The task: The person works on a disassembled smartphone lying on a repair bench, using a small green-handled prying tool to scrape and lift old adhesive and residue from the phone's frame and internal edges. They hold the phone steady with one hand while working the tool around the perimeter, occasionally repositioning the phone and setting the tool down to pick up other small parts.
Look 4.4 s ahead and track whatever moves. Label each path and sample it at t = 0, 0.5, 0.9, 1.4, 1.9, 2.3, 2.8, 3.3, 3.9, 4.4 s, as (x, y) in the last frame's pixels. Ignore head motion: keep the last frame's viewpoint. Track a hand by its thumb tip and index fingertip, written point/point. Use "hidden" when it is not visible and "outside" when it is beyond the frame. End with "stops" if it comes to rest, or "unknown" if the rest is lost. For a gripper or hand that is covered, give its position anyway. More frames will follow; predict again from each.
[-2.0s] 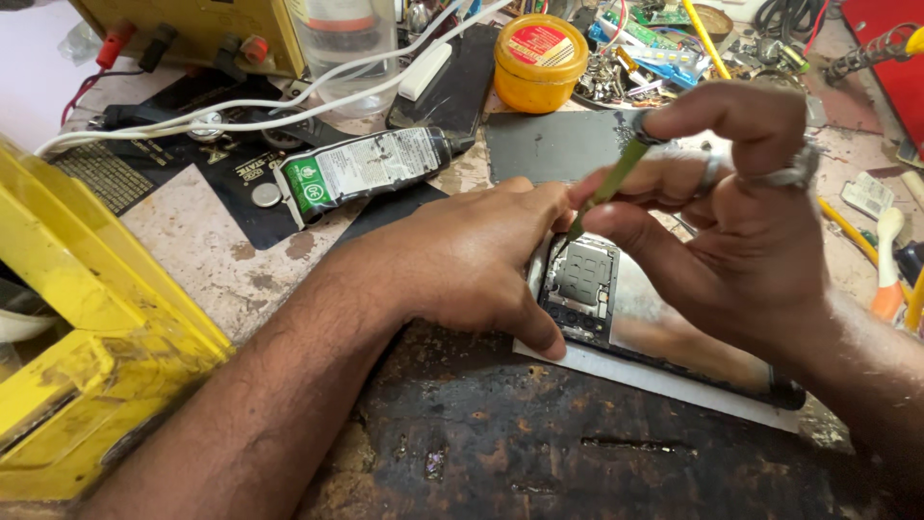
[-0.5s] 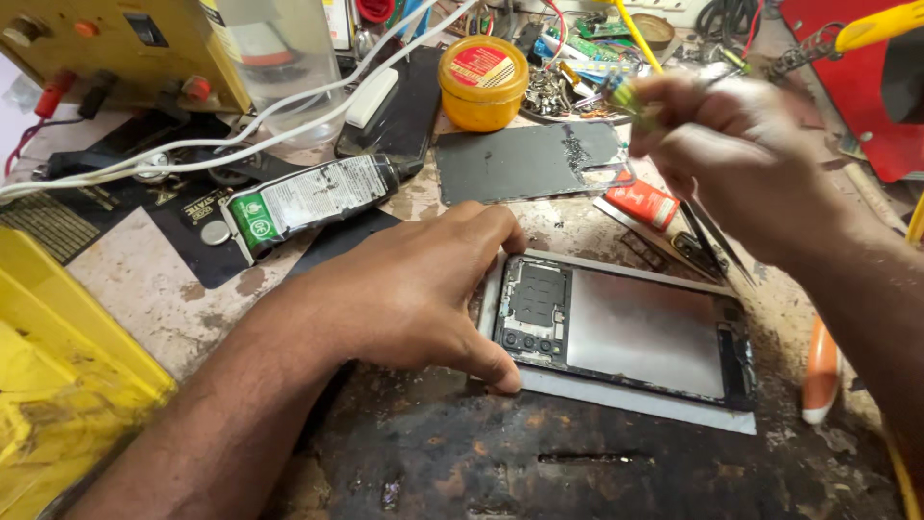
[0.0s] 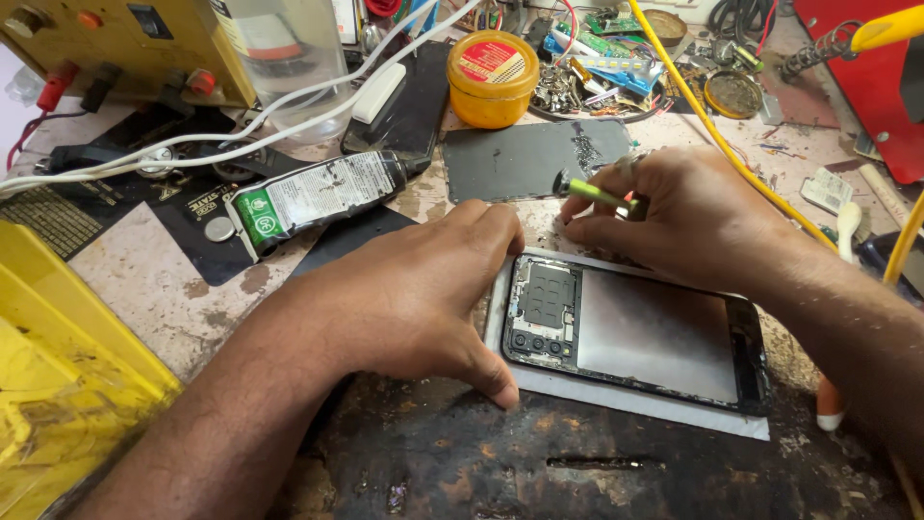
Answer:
green-handled screwdriver: (603, 198) (621, 189) (607, 185) (585, 247) (596, 253) (603, 245) (618, 154) (602, 166) (603, 163) (637, 139)
left hand: (503, 403)/(504, 256) (513, 405)/(508, 257) (533, 374)/(511, 246) (532, 363)/(508, 247) (542, 360)/(517, 245) (538, 363)/(522, 248) (538, 275)/(509, 267) (532, 284)/(510, 265) (525, 284)/(506, 268) (556, 296)/(534, 249)
right hand: (574, 232)/(581, 213) (591, 226)/(605, 212) (592, 205)/(614, 202) (565, 273)/(553, 254) (582, 278)/(568, 259) (594, 273)/(582, 240) (613, 172)/(673, 58) (600, 188)/(653, 76) (605, 190)/(658, 91) (630, 166)/(695, 54)

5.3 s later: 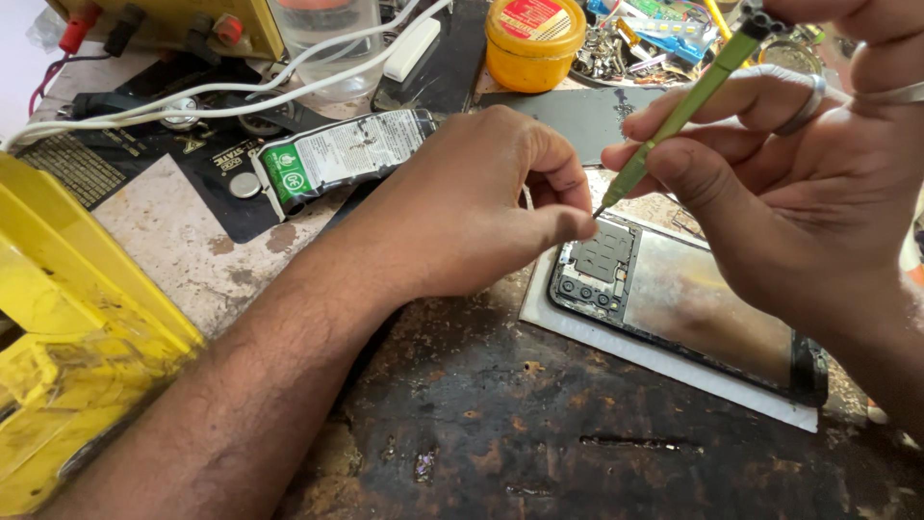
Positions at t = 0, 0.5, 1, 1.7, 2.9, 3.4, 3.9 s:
green-handled screwdriver: (681, 116) (646, 156) (636, 165) (641, 185) (634, 196) (744, 57) (633, 177)
left hand: (580, 226)/(569, 215) (561, 226)/(548, 213) (566, 253)/(550, 232) (564, 337)/(586, 104) (559, 331)/(587, 112) (537, 345)/(576, 138) (529, 360)/(561, 131)
right hand: (668, 157)/(720, 49) (640, 186)/(723, 64) (643, 205)/(718, 89) (614, 220)/(736, 116) (613, 238)/(702, 127) (710, 83)/outside (598, 212)/(612, 187)

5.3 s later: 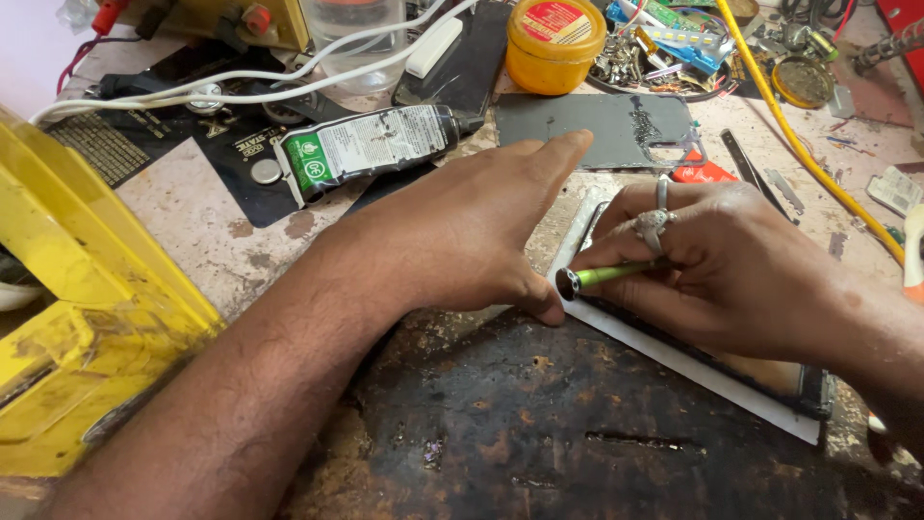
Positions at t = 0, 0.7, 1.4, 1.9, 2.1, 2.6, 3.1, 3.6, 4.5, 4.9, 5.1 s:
green-handled screwdriver: (618, 272) (710, 139) (654, 181) (645, 196) (644, 202) (642, 219) (642, 217) (618, 226) (567, 267) (800, 57) (714, 97)
opened smartphone: (690, 335) (690, 335) (690, 335) (690, 335) (690, 335) (687, 312) (690, 311) (688, 299) (653, 296) (676, 313) (687, 332)
white rectangular pad: (679, 363) (679, 363) (679, 363) (679, 363) (679, 363) (674, 366) (673, 365) (674, 369) (657, 379) (655, 375) (667, 394)
left hand: (554, 322)/(572, 129) (562, 333)/(578, 146) (567, 335)/(584, 155) (568, 335)/(586, 157) (572, 341)/(600, 160) (575, 339)/(623, 112) (576, 328)/(605, 120) (568, 325)/(600, 134) (547, 341)/(592, 150) (543, 352)/(585, 144) (540, 375)/(592, 161)
right hand: (605, 292)/(583, 278) (695, 157)/(683, 103) (648, 205)/(722, 98) (646, 224)/(718, 119) (639, 236)/(718, 126) (620, 250)/(733, 147) (625, 259)/(682, 167) (598, 267)/(671, 185) (545, 314)/(621, 242) (760, 76)/outside (706, 103)/(716, 54)

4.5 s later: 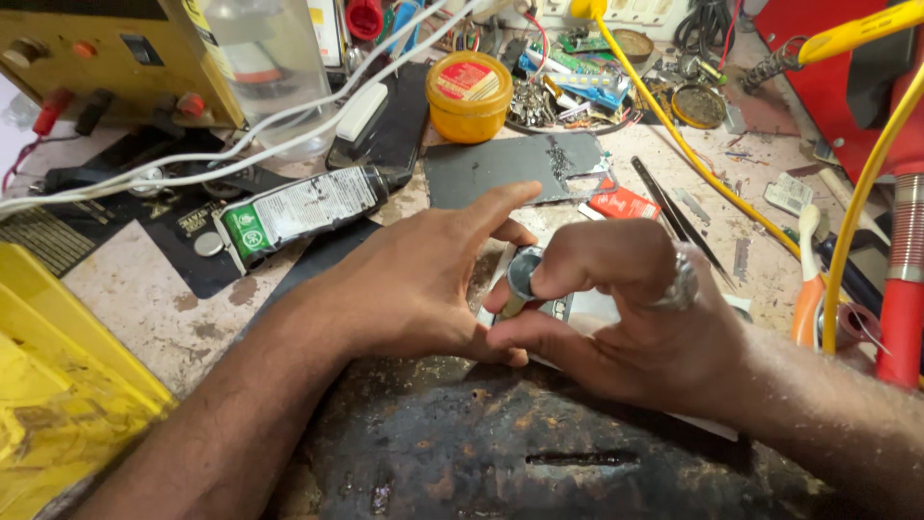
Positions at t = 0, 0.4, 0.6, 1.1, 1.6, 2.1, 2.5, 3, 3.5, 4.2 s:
green-handled screwdriver: (515, 296) (695, 85) (634, 123) (618, 124) (609, 181) (572, 204) (567, 198) (576, 251) (588, 245) (590, 182)
opened smartphone: (595, 315) (619, 329) (628, 346) (637, 352) stops
white rectangular pad: (614, 393) (611, 390) (621, 407) (627, 417) stops
left hand: (513, 368)/(534, 181) (511, 379)/(527, 176) (508, 402)/(534, 192) (530, 425)/(549, 180) (513, 414)/(536, 192) (507, 393)/(472, 269) (493, 335)/(480, 278) (500, 292)/(498, 277) (516, 289)/(500, 278) (537, 298)/(497, 276)
right hand: (505, 342)/(556, 269) (665, 105)/outside (628, 130)/(629, 86) (605, 143)/(637, 67) (572, 197)/(579, 196) (546, 229)/(552, 218) (544, 212)/(553, 199) (561, 277)/(549, 257) (574, 274)/(556, 249) (584, 213)/(642, 87)

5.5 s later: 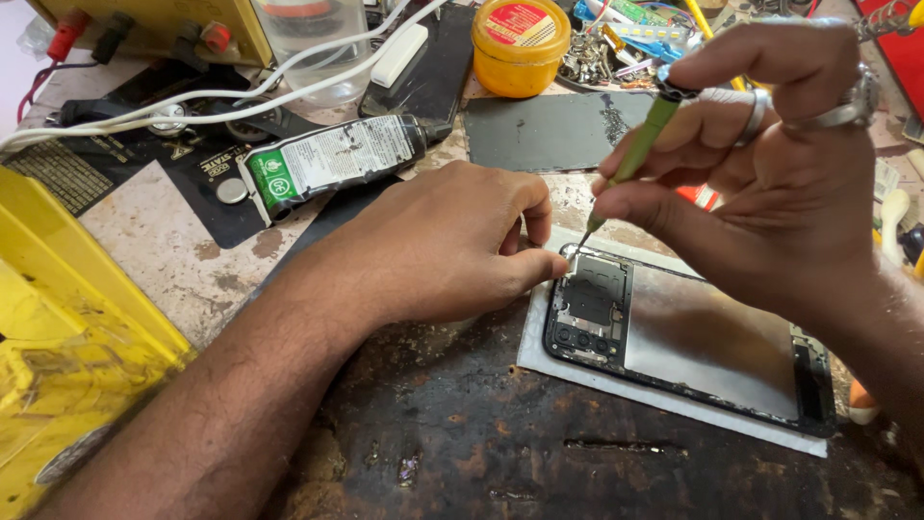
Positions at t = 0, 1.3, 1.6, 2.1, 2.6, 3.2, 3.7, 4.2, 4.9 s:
green-handled screwdriver: (627, 163) (615, 177) (653, 115) (704, 92) (712, 102) (680, 182) (696, 177) (622, 257) (687, 221)
opened smartphone: (687, 337) (687, 337) (676, 333) (651, 336) (542, 336) (518, 355) (534, 378) (542, 400) (536, 392)
white rectangular pad: (670, 404) (670, 404) (661, 403) (646, 408) (543, 410) (498, 285) (465, 440) (530, 325) (530, 325)
left hand: (566, 274)/(527, 249) (579, 293)/(524, 248) (572, 288)/(509, 247) (584, 419)/(590, 286) (530, 451)/(554, 264) (622, 425)/(643, 334) (694, 463)/(706, 438) (647, 427)/(645, 354) (615, 395)/(628, 344)
right hand: (626, 188)/(695, 68) (606, 216)/(677, 114) (651, 135)/outside (692, 97)/outside (698, 100)/(680, 34) (629, 213)/(644, 184) (653, 190)/(657, 179) (591, 275)/(584, 248) (644, 243)/(657, 215)

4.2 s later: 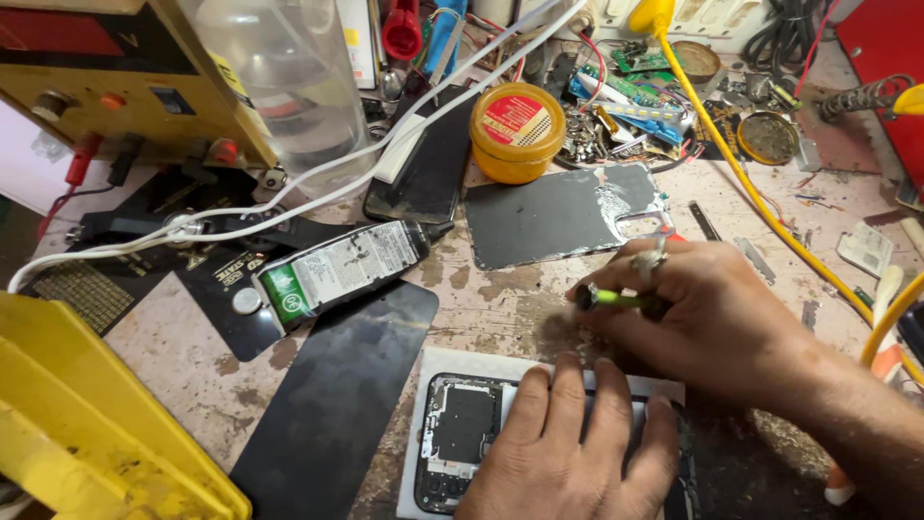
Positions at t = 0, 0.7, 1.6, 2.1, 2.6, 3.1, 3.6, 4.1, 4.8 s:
green-handled screwdriver: (624, 299) (686, 259) (696, 324) (657, 344) (664, 308) (645, 323) (659, 321) (673, 277) (707, 255)
opened smartphone: (549, 451) (541, 451) (518, 431) (506, 422) (501, 397) (505, 394) (512, 395) stops
white rectangular pad: (534, 370) (534, 370) (518, 353) (542, 499) (537, 462) stops
left hand: (651, 470)/(649, 397) (620, 441)/(631, 388) outside/(604, 372) outside/(590, 355) (582, 509)/(581, 329) (592, 510)/(596, 333) (597, 511)/(599, 330) stops
right hand: (593, 318)/(586, 288) (645, 282)/(657, 252) (665, 342)/(665, 312) (651, 358)/(629, 333) (644, 325)/(653, 298) (636, 346)/(624, 315) (635, 340)/(624, 312) (681, 307)/(661, 275) (681, 309)/(786, 191)

